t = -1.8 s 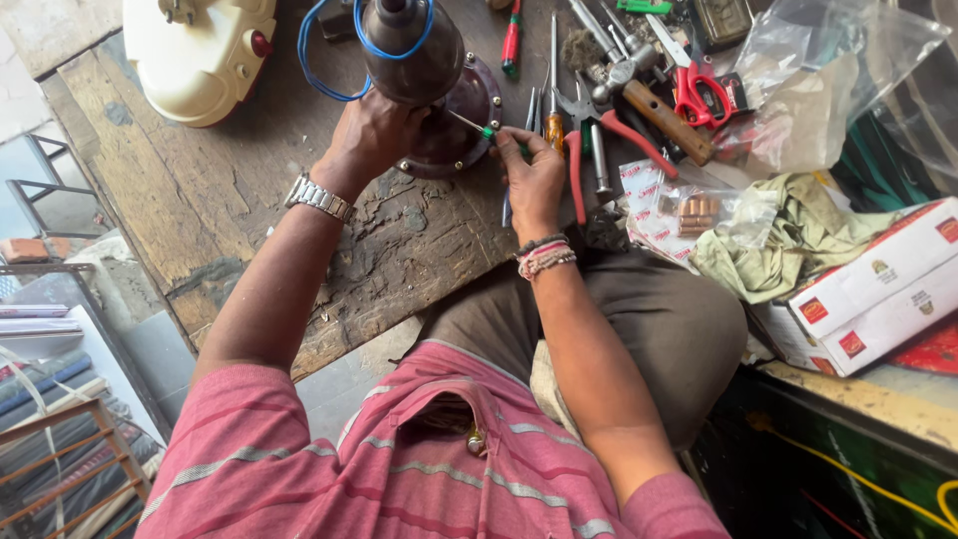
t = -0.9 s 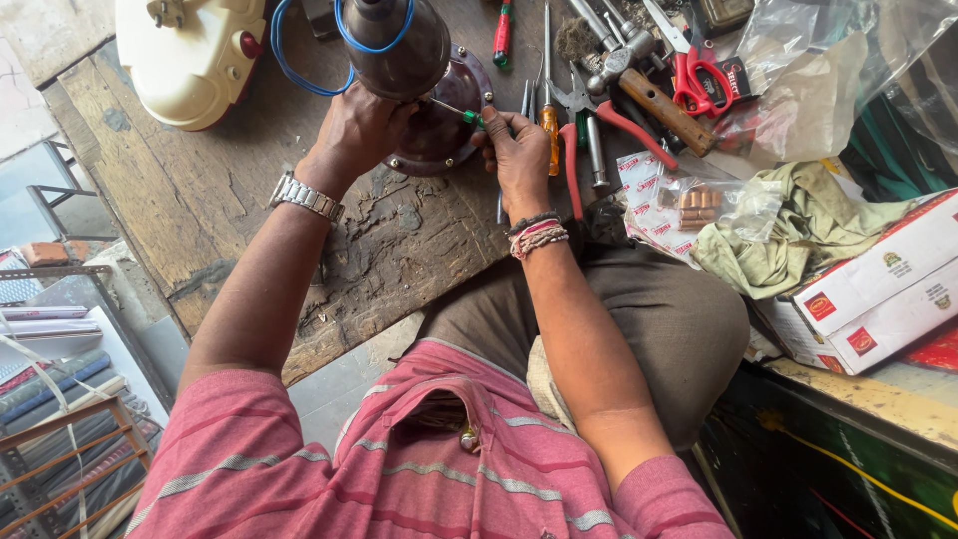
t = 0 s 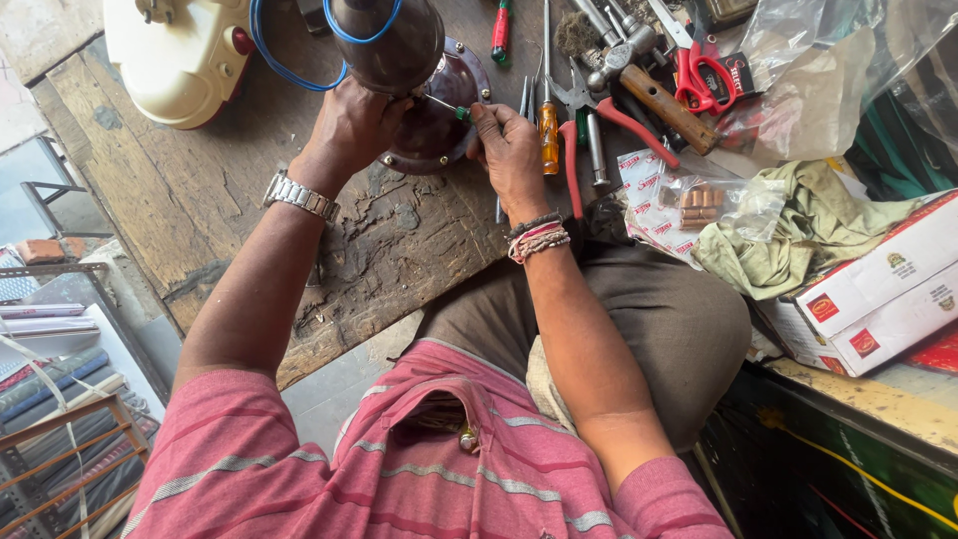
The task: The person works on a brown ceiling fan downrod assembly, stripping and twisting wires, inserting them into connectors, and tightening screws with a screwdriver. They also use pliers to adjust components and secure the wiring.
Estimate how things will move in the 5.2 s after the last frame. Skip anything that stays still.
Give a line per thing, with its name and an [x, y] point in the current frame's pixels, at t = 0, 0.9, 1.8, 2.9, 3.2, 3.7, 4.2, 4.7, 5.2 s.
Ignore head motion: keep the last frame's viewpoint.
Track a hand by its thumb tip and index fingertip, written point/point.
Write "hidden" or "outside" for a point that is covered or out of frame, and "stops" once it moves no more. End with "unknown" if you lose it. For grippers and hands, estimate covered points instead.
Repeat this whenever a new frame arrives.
brown ceiling fan downrod assembly: [409, 69] [408, 69] [399, 75] [407, 79] [402, 78] [399, 78] [387, 76] [383, 80] [367, 61]
small green screwdriver: [461, 112] [466, 116] [461, 121] [460, 130] [460, 124] [457, 126] [519, 119] hidden hidden
blue wire with yellow tape: [265, 58] [265, 58] [265, 58] [265, 58] [265, 58] [265, 58] [265, 58] [265, 58] [250, 36]
left hand: [405, 104]/[407, 85] [408, 106]/[410, 81] [402, 113]/[404, 99] [407, 112]/[411, 102] [405, 113]/[410, 104] [393, 117]/[405, 102] [387, 129]/[386, 92] [390, 119]/[380, 92] [373, 68]/[341, 32]
right hand: [476, 106]/[467, 122] [491, 105]/[480, 106] [461, 120]/[466, 104] [471, 111]/[467, 114] [462, 121]/[469, 106] [458, 133]/[460, 119] [513, 126]/[529, 108] [428, 118]/[425, 79] [407, 74]/[393, 27]

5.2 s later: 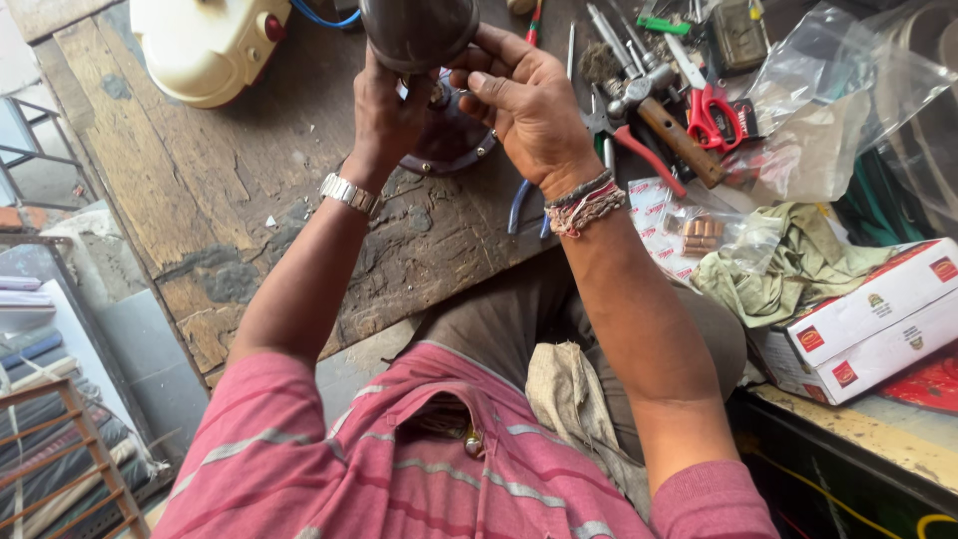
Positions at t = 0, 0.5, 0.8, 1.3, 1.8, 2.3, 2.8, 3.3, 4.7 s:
brown ceiling fan downrod assembly: [428, 60] [434, 62] [432, 73] [421, 87] [433, 88] [425, 91] [435, 86] [444, 89] [425, 83]
blue wire with yellow tape: [322, 19] [314, 35] [393, 77] [425, 99] [474, 81] [341, 113] [420, 91] [452, 86] [356, 106]
left hand: [427, 67]/[403, 30] [432, 57]/[428, 53] [433, 67]/[422, 65] [436, 86]/[429, 96] [440, 98]/[439, 94] [444, 90]/[435, 82] [450, 92]/[443, 82] [462, 105]/[452, 90] [420, 78]/[399, 46]
right hand: [472, 76]/[462, 32] [497, 78]/[497, 22] [507, 63]/[514, 12] [441, 36]/[438, 26] [508, 9]/[491, 21] [417, 44]/[418, 22] outside outside [448, 130]/[453, 118]

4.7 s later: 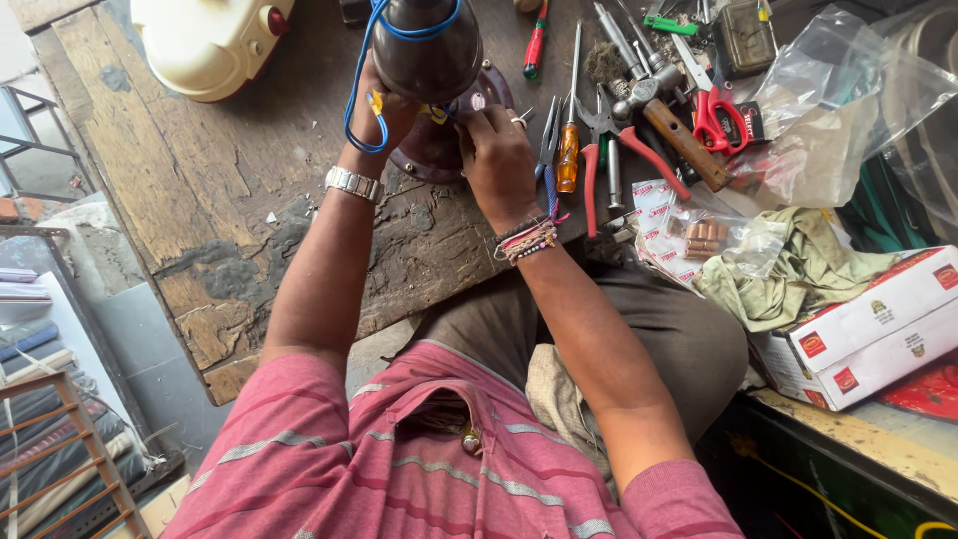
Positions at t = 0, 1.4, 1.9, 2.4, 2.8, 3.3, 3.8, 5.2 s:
left hand: [429, 72]/[409, 40] [435, 126]/[426, 123] [439, 120]/[429, 107] [439, 120]/[430, 112] [441, 121]/[433, 107] [475, 119]/[460, 97] [481, 121]/[466, 94] [482, 119]/[464, 90]
right hand: [458, 125]/[464, 114] [471, 126]/[474, 117] [468, 119]/[468, 112] [466, 118]/[468, 108] [473, 121]/[477, 116] [484, 136]/[488, 130] [485, 141]/[500, 110] [496, 122]/[509, 101]

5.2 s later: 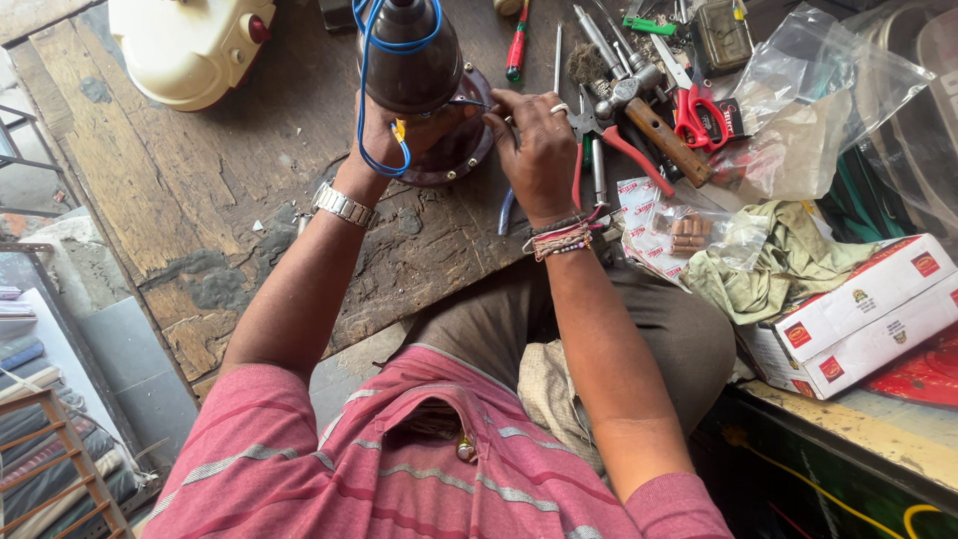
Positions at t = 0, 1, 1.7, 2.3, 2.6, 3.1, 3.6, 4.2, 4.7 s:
left hand: [470, 115]/[452, 85] [427, 113]/[424, 116] [430, 99]/[434, 91] [434, 99]/[430, 100] [437, 99]/[433, 98] [432, 107]/[422, 113] [441, 121]/[437, 82] [436, 128]/[441, 78] [435, 130]/[439, 80]
right hand: [485, 117]/[497, 95] [458, 119]/[453, 105] [458, 108]/[460, 94] [458, 107]/[460, 92] [457, 107]/[460, 95] [452, 112]/[450, 101] [508, 115]/[502, 105] [490, 169]/[513, 113] [502, 152]/[514, 134]

